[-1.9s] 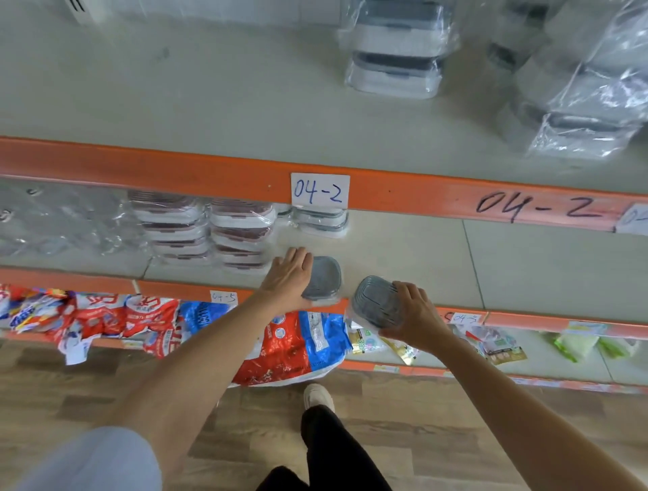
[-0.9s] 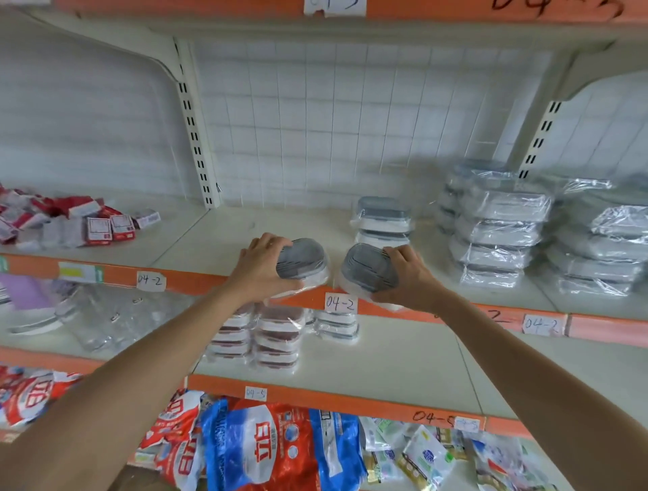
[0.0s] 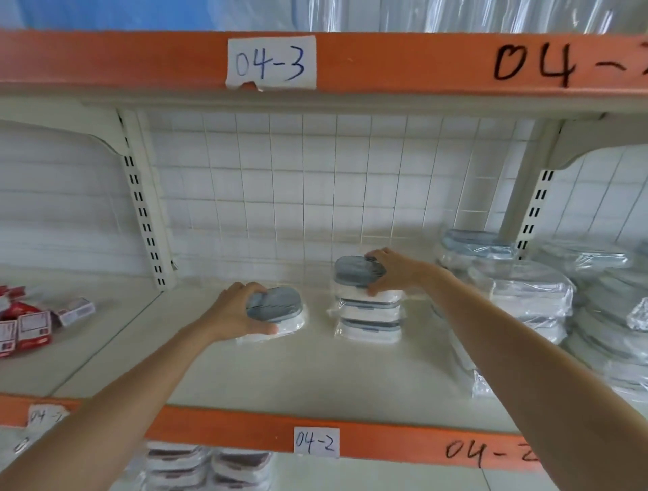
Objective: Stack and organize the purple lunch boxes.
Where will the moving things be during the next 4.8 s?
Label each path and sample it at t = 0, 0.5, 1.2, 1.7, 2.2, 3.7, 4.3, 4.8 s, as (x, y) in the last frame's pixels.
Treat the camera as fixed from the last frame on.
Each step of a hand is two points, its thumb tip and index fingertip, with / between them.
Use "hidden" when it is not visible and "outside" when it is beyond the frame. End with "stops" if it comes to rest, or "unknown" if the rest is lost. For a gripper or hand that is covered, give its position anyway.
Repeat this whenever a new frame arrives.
blue-lidded lunch box: (274, 310) (370, 238) (370, 254) (376, 253) (379, 250) (385, 253) stops
blue-lidded lunch box: (362, 276) (376, 282) stops
blue-lidded lunch box: hidden hidden hidden hidden hidden hidden (313, 398) (341, 402)
left hand: (278, 329)/(270, 293) (369, 259)/(361, 223) (365, 292)/(344, 262) (361, 307)/(352, 285) (366, 309)/(353, 285) outside (302, 471)/(298, 449) (315, 447)/(306, 420)
right hand: (366, 293)/(365, 254) (384, 264)/(389, 215) (381, 265)/(388, 246) (388, 262)/(380, 239) (392, 262)/(384, 233) outside (321, 435)/(334, 392) (339, 420)/(365, 385)

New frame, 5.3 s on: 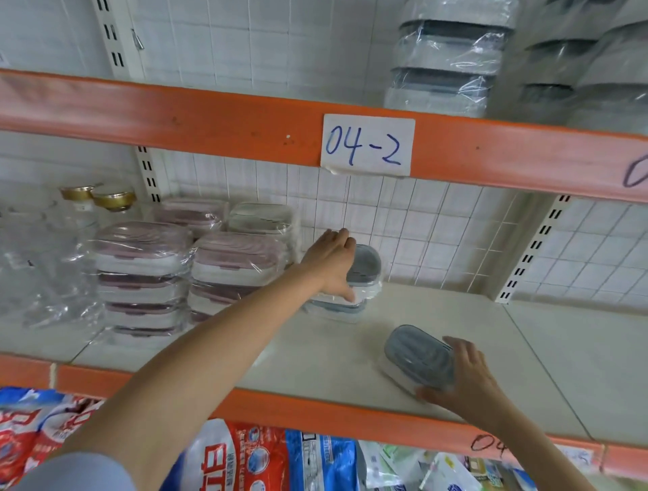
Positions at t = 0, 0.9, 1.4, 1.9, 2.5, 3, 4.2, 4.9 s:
blue-lidded lunch box: (417, 359) (427, 406) (553, 251) (507, 60) (471, 74) (504, 64) stops
blue-lidded lunch box: (354, 270) (299, 426) (247, 114) (298, 83) (298, 94) (495, 48) (493, 53) (493, 53)
left hand: (358, 297)/(349, 247) outside/(286, 368) (270, 219)/(193, 36) (321, 91)/(296, 55) (307, 115)/(301, 58) (509, 65)/(467, 12) (457, 48)/outside (244, 463)/(252, 369)
right hand: (413, 394)/(440, 338) (425, 466)/(453, 366) (540, 416)/(586, 209) (509, 119)/(491, 76) (478, 139)/(449, 75) (538, 16)/outside (522, 11)/outside (411, 438)/(380, 337)

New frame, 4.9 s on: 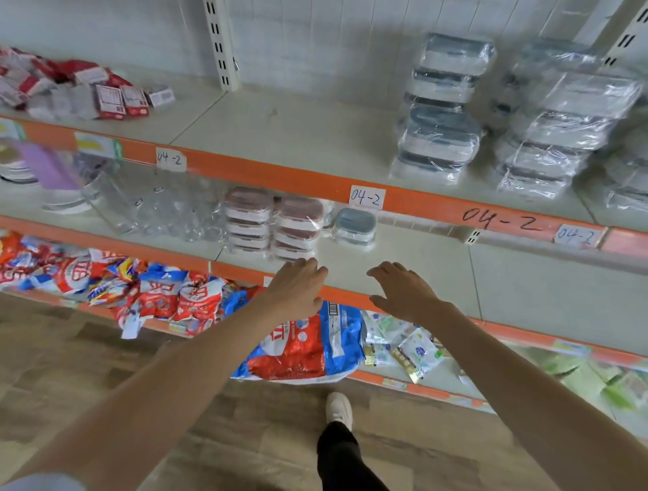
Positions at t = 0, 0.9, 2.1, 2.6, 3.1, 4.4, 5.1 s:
blue-lidded lunch box: (355, 224) (353, 223) (409, 293) (381, 289) (377, 216) (446, 119) (446, 119)
blue-lidded lunch box: (353, 241) (353, 241) (368, 280) (331, 279) (302, 206) (470, 75) (452, 81)
left hand: (323, 293)/(322, 271) (343, 263)/(342, 245) (357, 285)/(367, 258) (322, 301)/(328, 257) (296, 235)/(297, 168) (471, 93)/(476, 44) (429, 103)/(421, 72)
right hand: (368, 293)/(365, 265) (350, 238)/(359, 209) (404, 315)/(423, 288) (374, 312)/(394, 277) (375, 251)/(398, 192) (484, 77)/(490, 20) (460, 96)/(468, 60)

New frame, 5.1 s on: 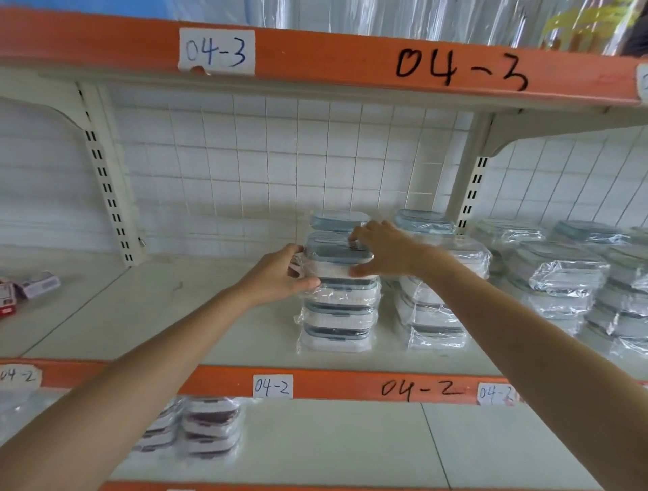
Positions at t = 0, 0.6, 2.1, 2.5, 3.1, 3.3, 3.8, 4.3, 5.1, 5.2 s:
purple-lidded lunch box: (213, 396) (213, 396) (213, 396) (218, 404) (274, 455) (274, 457) outside (181, 367) (230, 283) (232, 280)
purple-lidded lunch box: (211, 421) (211, 421) (211, 421) (211, 421) (219, 413) (214, 427) outside (111, 351) (171, 290) (181, 275)
left hand: (320, 281)/(310, 251) (210, 350)/(211, 330) (176, 465)/(184, 435) (184, 446)/(186, 422) (213, 437)/(223, 385) (207, 453)/(216, 399) outside/(112, 464) (104, 392)/(93, 321) (166, 311)/(155, 275) (177, 294)/(160, 263)
right hand: (346, 274)/(348, 240) (254, 334)/(251, 299) (210, 408)/(238, 357) (215, 430)/(248, 387) (271, 476)/(300, 462) (267, 485)/(301, 454) outside/(246, 463) (189, 399)/(227, 330) (239, 302)/(260, 263) (240, 300)/(260, 260)

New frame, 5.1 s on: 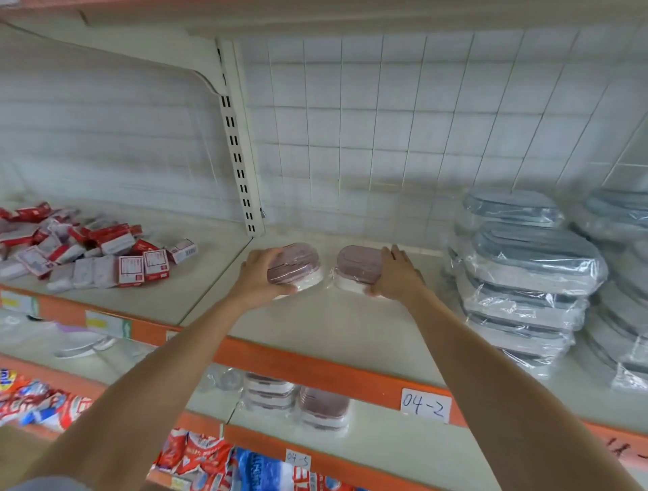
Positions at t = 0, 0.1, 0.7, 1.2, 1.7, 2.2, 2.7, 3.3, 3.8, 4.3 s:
purple-lidded lunch box: (295, 266) (304, 251) (367, 247) (365, 245) (370, 249) stops
purple-lidded lunch box: (325, 404) (325, 404) (325, 404) (325, 404) (325, 404) (325, 404) (325, 404) (325, 404) (324, 404) (374, 465)
purple-lidded lunch box: (323, 422) (323, 422) (323, 422) (323, 422) (323, 422) (323, 422) (323, 422) (323, 422) (326, 414) (328, 405)
left hand: (294, 290)/(282, 251) (305, 274)/(287, 239) (354, 273)/(356, 222) (352, 269)/(348, 220) (321, 282)/(312, 258) (274, 340)/(261, 346) outside/(253, 477) (289, 471)/(288, 439) (296, 439)/(294, 425) (324, 435)/(325, 384)
right hand: (366, 288)/(387, 245) (366, 286)/(387, 242) (382, 262)/(380, 229) (382, 258)/(380, 230) (358, 267)/(351, 245) (300, 340)/(295, 328) outside/(313, 472) (330, 457)/(340, 411) (323, 432)/(343, 390) outside/(395, 463)

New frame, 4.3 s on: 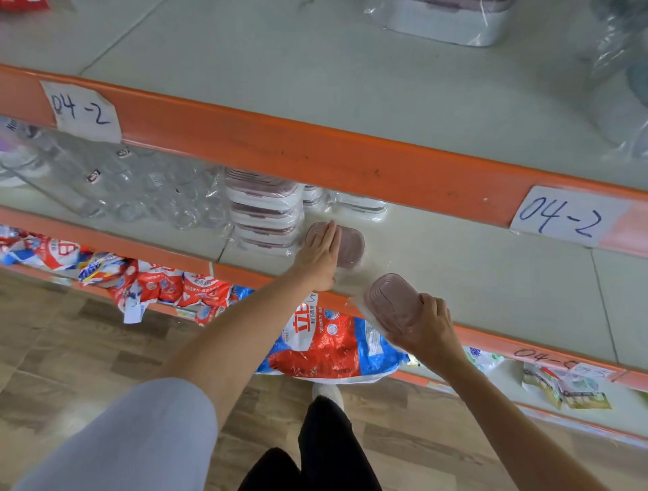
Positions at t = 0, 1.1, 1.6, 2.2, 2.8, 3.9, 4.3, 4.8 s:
purple-lidded lunch box: (392, 304) (298, 310) (412, 61) outside outside stops
purple-lidded lunch box: (338, 246) (180, 264) outside outside outside outside stops
left hand: (333, 276)/(335, 223) (170, 321)/(147, 213) (201, 69)/outside outside outside outside (228, 77)/(210, 78) (153, 317)/(161, 277)
right hand: (385, 338)/(416, 302) (304, 372)/(337, 264) (406, 134)/outside outside outside outside (288, 52)/(282, 16) (224, 316)/(220, 266)

